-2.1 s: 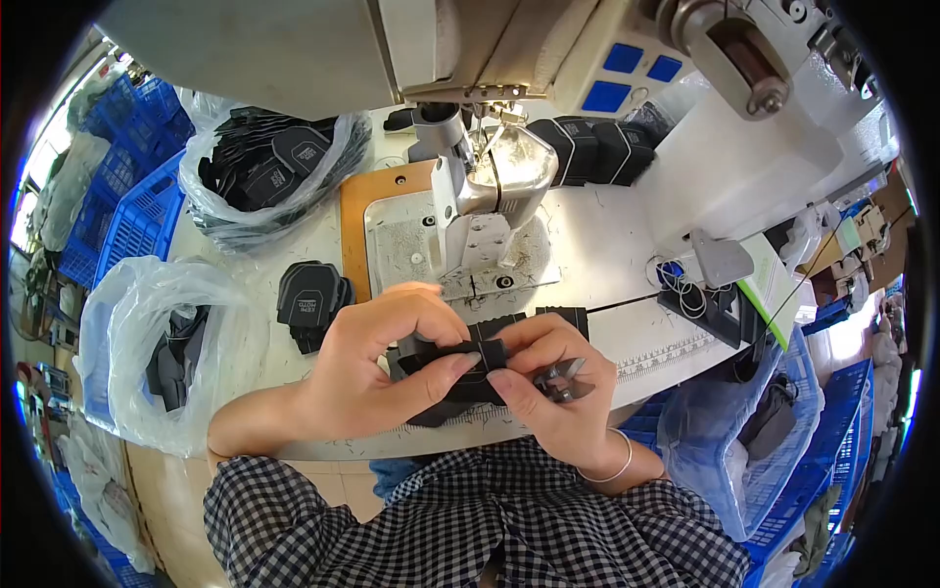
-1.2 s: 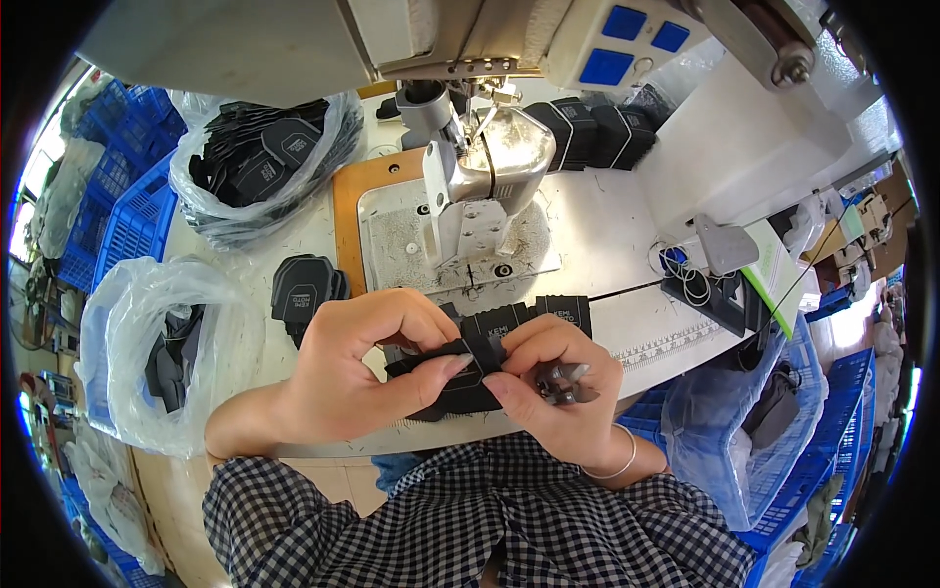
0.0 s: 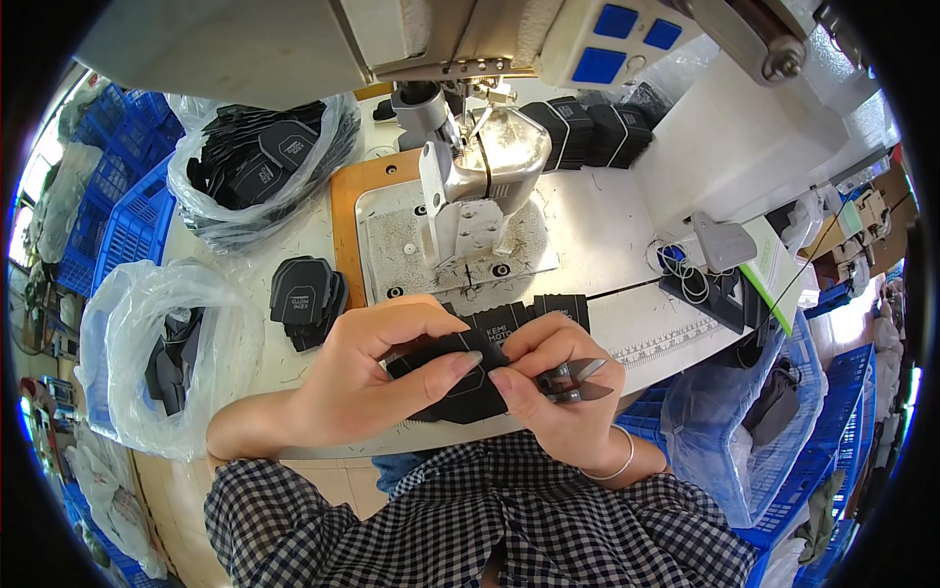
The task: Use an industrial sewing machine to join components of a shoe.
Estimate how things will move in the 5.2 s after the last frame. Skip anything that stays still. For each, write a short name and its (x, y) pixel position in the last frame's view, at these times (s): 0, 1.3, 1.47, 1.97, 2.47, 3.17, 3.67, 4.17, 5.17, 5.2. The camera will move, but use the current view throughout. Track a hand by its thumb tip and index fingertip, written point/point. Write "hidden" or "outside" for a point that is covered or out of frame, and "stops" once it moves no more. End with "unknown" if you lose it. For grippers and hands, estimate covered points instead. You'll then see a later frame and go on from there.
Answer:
black shoe tongue with logo: (448, 357) (428, 223) (430, 218) (428, 220) (431, 219) (424, 214) (421, 198) stops
metal thread snips: (568, 382) (539, 207) (541, 205) (536, 214) (538, 210) (532, 217) (528, 202) (528, 203) (719, 245) (718, 244)
left hand: (461, 369)/(467, 349) (446, 171)/(460, 179) (445, 170)/(456, 178) (440, 175)/(453, 174) (438, 172)/(452, 171) (442, 175)/(447, 166) (432, 161)/(443, 161) (431, 159)/(446, 156) (425, 164)/(435, 157) (426, 165)/(435, 158)
right hand: (493, 380)/(515, 374) (487, 208)/(479, 250) (487, 208)/(479, 248) (483, 212)/(476, 251) (486, 209)/(479, 250) (483, 214)/(483, 261) (478, 204)/(475, 247) (477, 203)/(470, 245) (709, 236)/(720, 249) (709, 237)/(720, 249)

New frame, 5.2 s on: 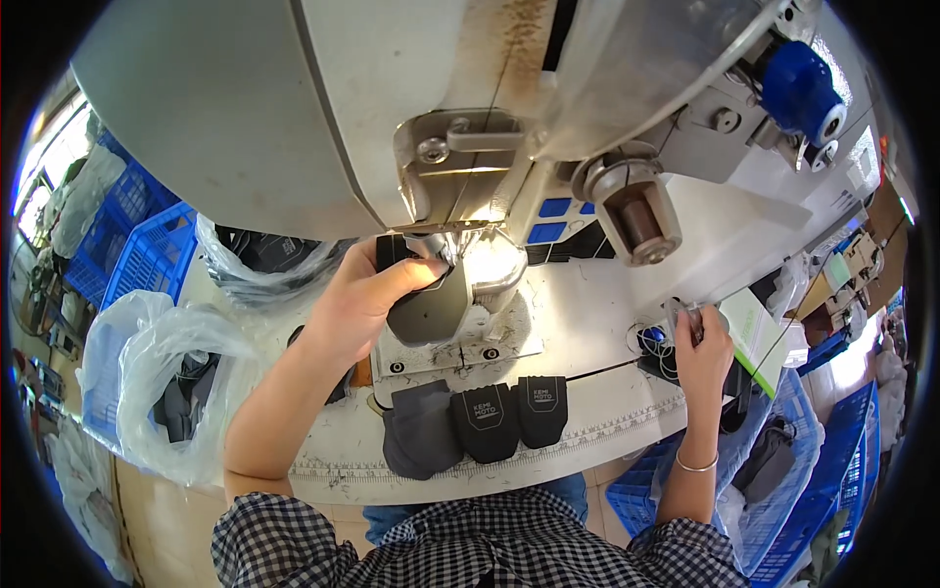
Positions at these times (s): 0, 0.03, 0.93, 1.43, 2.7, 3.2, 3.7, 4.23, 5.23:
black shoe tongue with logo: (426, 297) (425, 297) (426, 300) (422, 287) (417, 270) (417, 271) (411, 263) (407, 262) (399, 275)
metal thread snips: (695, 323) (694, 323) (699, 347) (679, 364) (618, 392) stops
left hand: (428, 268)/(436, 262) (429, 269)/(436, 263) (434, 271)/(436, 272) (424, 248)/(442, 232) (425, 261)/(435, 245) (433, 268)/(439, 263) (431, 264)/(441, 264) (435, 261)/(442, 269) (429, 285)/(426, 263)
right hand: (685, 316)/(696, 327) (685, 317)/(696, 327) (683, 330)/(697, 351) (658, 349)/(675, 364) (598, 379)/(614, 388) stops

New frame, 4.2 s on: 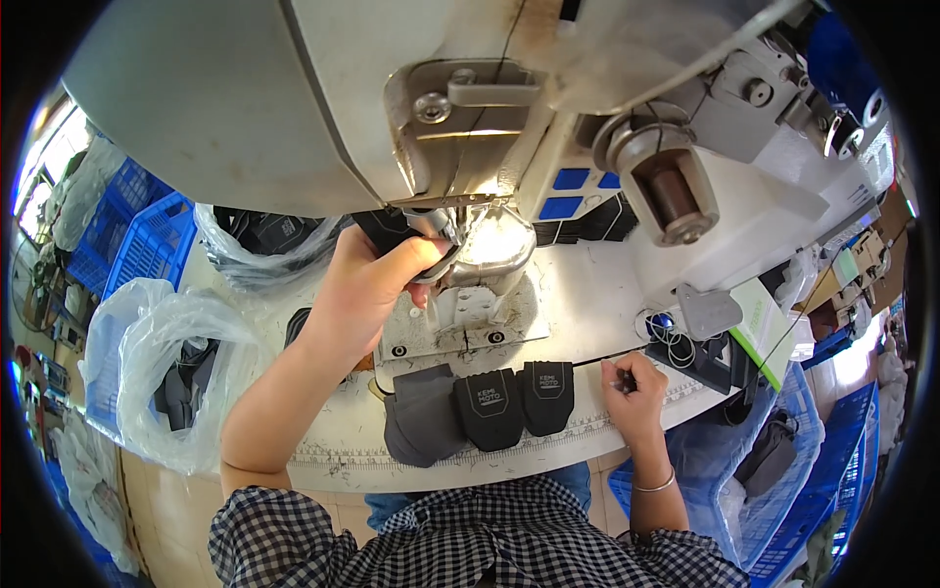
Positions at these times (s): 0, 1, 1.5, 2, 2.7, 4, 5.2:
black shoe tongue with logo: (408, 241) (399, 255) (401, 250) (394, 236) (399, 267) (416, 282) (424, 269)
metal thread snips: (626, 379) (625, 378) (625, 379) (625, 379) (626, 379) (557, 376) (634, 381)
left hand: (438, 240)/(445, 249) (432, 266)/(429, 243) (444, 259)/(441, 247) (432, 243)/(438, 244) (445, 278)/(448, 272) (438, 263)/(435, 254) (445, 265)/(444, 255)
right hand: (603, 367)/(620, 377) (603, 367)/(620, 375) (603, 367)/(620, 376) (604, 368)/(621, 376) (605, 367)/(621, 376) (522, 371)/(512, 366) (613, 365)/(608, 359)

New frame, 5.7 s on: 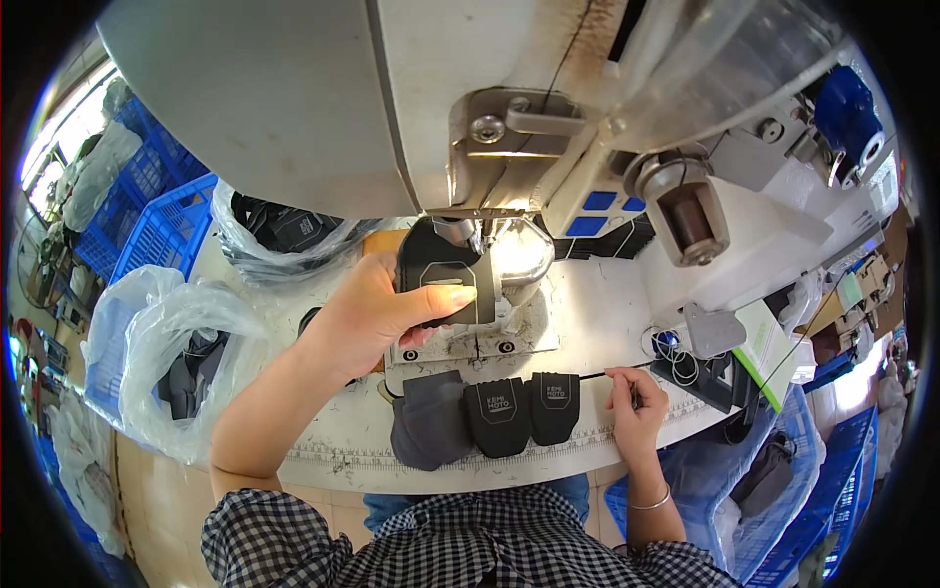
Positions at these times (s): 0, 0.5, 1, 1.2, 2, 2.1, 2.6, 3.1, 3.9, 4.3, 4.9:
black shoe tongue with logo: (445, 276) (436, 253) (435, 243) (436, 242) (431, 244) (433, 244) (433, 243) (435, 251) (430, 251) (407, 414) (436, 439)
metal thread snips: (636, 395) (636, 396) (636, 396) (715, 384) (727, 330) (727, 330) (695, 382) (657, 382) (655, 383) (587, 408) (509, 422)
left hand: (468, 292)/(453, 294) (463, 262)/(461, 259) (455, 235)/(455, 240) (451, 238)/(450, 250) (454, 252)/(454, 248) (455, 252)/(453, 247) (448, 239)/(451, 249) (435, 233)/(444, 243) (435, 232)/(442, 238) (408, 406)/(398, 432) (464, 455)/(440, 452)
right hand: (617, 380)/(610, 374) (617, 381)/(610, 375) (616, 381)/(612, 376) (708, 354)/(705, 357) (715, 321)/(726, 333) (715, 320)/(726, 332) (680, 356)/(691, 374) (642, 368)/(656, 377) (640, 368)/(650, 377) (578, 416)/(587, 387) (502, 436)/(510, 406)

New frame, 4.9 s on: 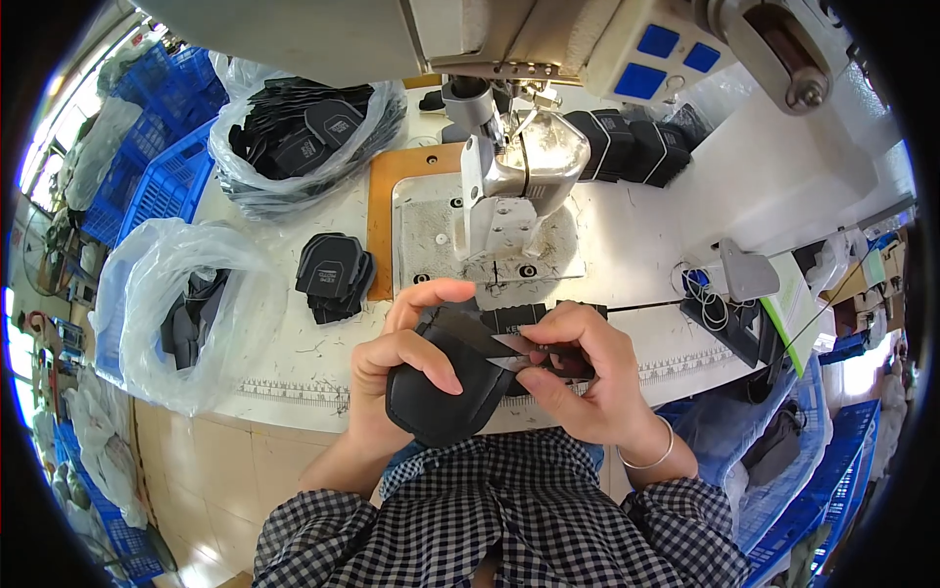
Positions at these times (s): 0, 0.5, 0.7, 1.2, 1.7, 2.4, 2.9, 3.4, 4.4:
black shoe tongue with logo: (448, 376) (307, 417) (307, 417) (384, 408) (272, 283) (326, 272) stops
metal thread snips: (532, 357) (615, 330) (610, 337) (601, 390) (624, 389) (630, 386) (548, 347) (576, 365) (610, 334)
black shoe tongue with logo: (514, 318) (514, 318) (514, 318) (514, 318) (514, 318) (514, 318) (512, 353) (540, 333) (539, 307)
gray fabric lining piece: (444, 352) (444, 352) (444, 352) (444, 352) (444, 352) (444, 352) (442, 360) (434, 329) hidden
left hand: (479, 395)/(450, 392) (294, 260)/(301, 263) (239, 258)/(244, 255) (383, 444)/(397, 394) (287, 274)/(286, 256) (310, 272)/(297, 275) (454, 359)/(445, 323) (423, 294)/(431, 282) (513, 316)/(522, 305)
right hand: (522, 374)/(533, 339) (612, 342)/(615, 323) (603, 353)/(609, 329) (577, 371)/(571, 359) (600, 369)/(599, 361) (604, 366)/(602, 355) (533, 360)/(554, 295) (550, 349)/(558, 318) (545, 331)/(566, 330)

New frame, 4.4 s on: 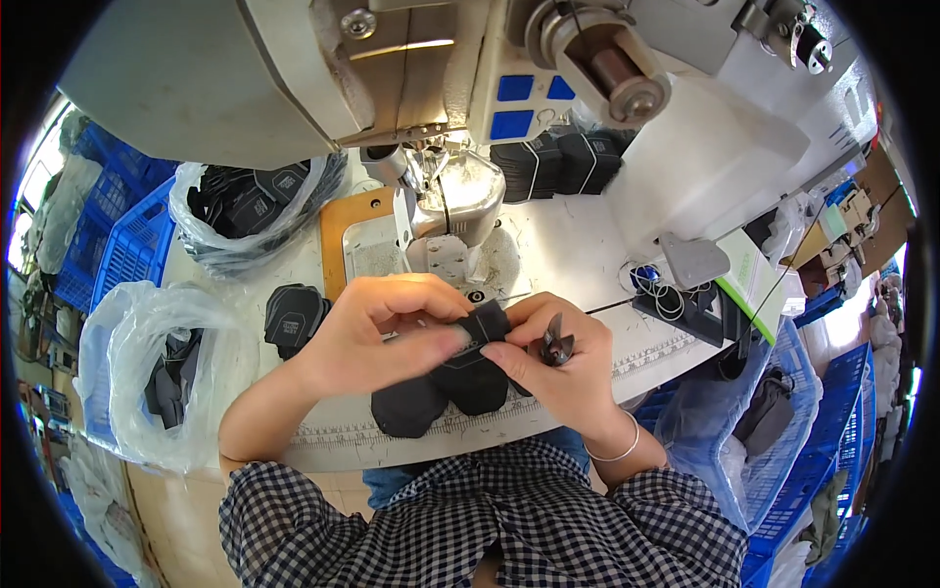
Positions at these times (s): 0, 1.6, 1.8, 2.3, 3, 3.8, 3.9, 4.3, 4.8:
metal thread snips: (555, 343) (557, 380) (542, 373) (506, 303) (495, 243) stops
black shoe tongue with logo: (473, 329) (447, 359) (448, 357) (413, 304) (397, 254) (398, 250) (398, 253) (392, 242) (394, 241)
left hand: (457, 340)/(465, 330) (453, 366)/(436, 360) (455, 363)/(438, 356) (427, 269)/(417, 276) (411, 207)/(418, 214) (408, 201)/(412, 202) stops
right hand: (493, 349)/(513, 346) (483, 385)/(506, 380) (487, 371)/(494, 363) (463, 317)/(463, 327) (449, 257)/(446, 277) (448, 253)/(449, 273) (448, 255)/(448, 278) (443, 247)/(444, 271) (443, 248)/(444, 271)

